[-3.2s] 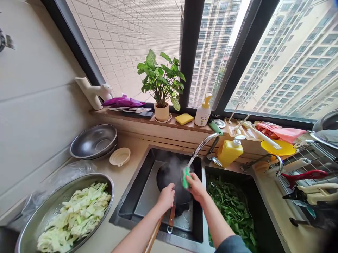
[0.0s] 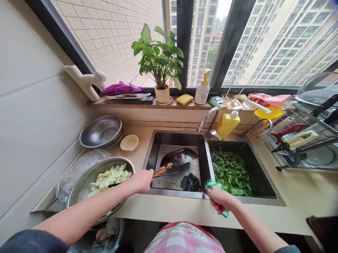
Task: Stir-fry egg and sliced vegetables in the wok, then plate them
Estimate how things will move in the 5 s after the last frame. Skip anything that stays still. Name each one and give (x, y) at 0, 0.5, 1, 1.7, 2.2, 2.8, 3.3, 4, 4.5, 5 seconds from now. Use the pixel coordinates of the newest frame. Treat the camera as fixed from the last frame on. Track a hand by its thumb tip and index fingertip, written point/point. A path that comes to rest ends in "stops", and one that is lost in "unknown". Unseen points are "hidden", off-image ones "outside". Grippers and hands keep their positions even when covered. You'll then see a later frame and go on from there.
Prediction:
black wok with wooden handle: (178, 159) (175, 166) (184, 157) (186, 156) (186, 156) (184, 156) (181, 157) stops
metal spatula with wooden handle: (194, 179) (194, 176) (201, 158) (205, 144) (199, 155) (196, 157) (199, 168) (189, 158) (188, 158) (192, 158)
pair of black chopsticks: (158, 175) (157, 171) (167, 175) (191, 148) (176, 149) (159, 186) (163, 183) (160, 187) (154, 194) (157, 193)
left hand: (145, 188)/(151, 181) (143, 197)/(148, 187) (168, 180)/(167, 188) (195, 139)/(197, 142) (179, 151)/(179, 153) (170, 176)/(169, 180) (162, 195)/(164, 183) stops
right hand: (205, 193)/(207, 194) (203, 191)/(200, 187) (207, 161)/(209, 161) (214, 143)/(213, 141) (210, 155)/(210, 161) (207, 164)/(203, 160) (217, 177)/(206, 172) (200, 166)/(195, 161) (197, 166)/(193, 161) (203, 167)/(199, 161)

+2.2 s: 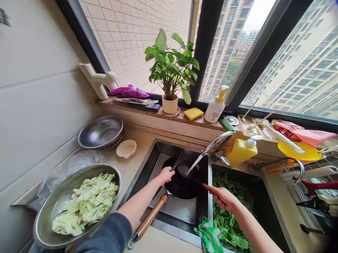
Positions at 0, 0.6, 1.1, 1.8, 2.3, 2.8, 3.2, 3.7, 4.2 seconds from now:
black wok with wooden handle: (182, 179) (180, 178) (177, 178) stops
metal spatula with wooden handle: (199, 182) (195, 182) (195, 199) (186, 182) (184, 182) (189, 184) (189, 205) (181, 188) (192, 180)
pair of black chopsticks: (173, 167) (142, 213) (147, 208) (142, 214) (133, 222) (136, 222) (142, 217) hidden hidden
left hand: (176, 170)/(175, 173) (159, 202)/(157, 205) (145, 224)/(150, 207) stops
right hand: (212, 186)/(211, 194) (206, 197)/(202, 189) (216, 219)/(203, 206) (197, 198)/(192, 188) (194, 197)/(190, 187) (200, 200)/(196, 189) (204, 231)/(196, 210) (189, 193)/(187, 203) (207, 195)/(201, 189)

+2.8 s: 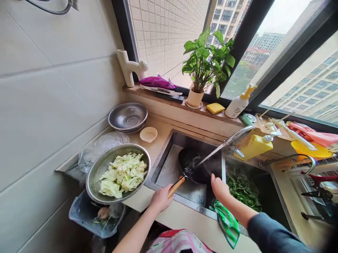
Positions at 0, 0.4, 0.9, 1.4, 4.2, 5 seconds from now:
metal spatula with wooden handle: (207, 170) (207, 186) (199, 172) (209, 167) hidden (222, 157)
pair of black chopsticks: (165, 193) (169, 191) hidden hidden (138, 185) (138, 185)
left hand: (171, 197)/(173, 187) (171, 197)/(173, 186) (171, 197)/(173, 187) (171, 197)/(173, 186) (163, 175)/(165, 174) (200, 192)/(195, 193)
right hand: (217, 183)/(212, 175) (222, 207)/(212, 191) (206, 177)/(205, 185) (223, 180)/(217, 175) unknown

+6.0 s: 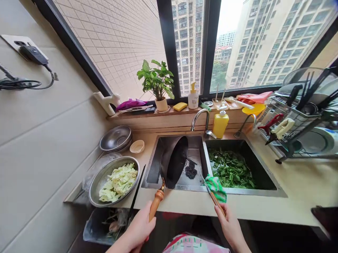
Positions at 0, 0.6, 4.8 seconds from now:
metal spatula with wooden handle: (205, 184) (209, 215) hidden
left hand: (153, 217)/(157, 209) (153, 230)/(156, 225) unknown

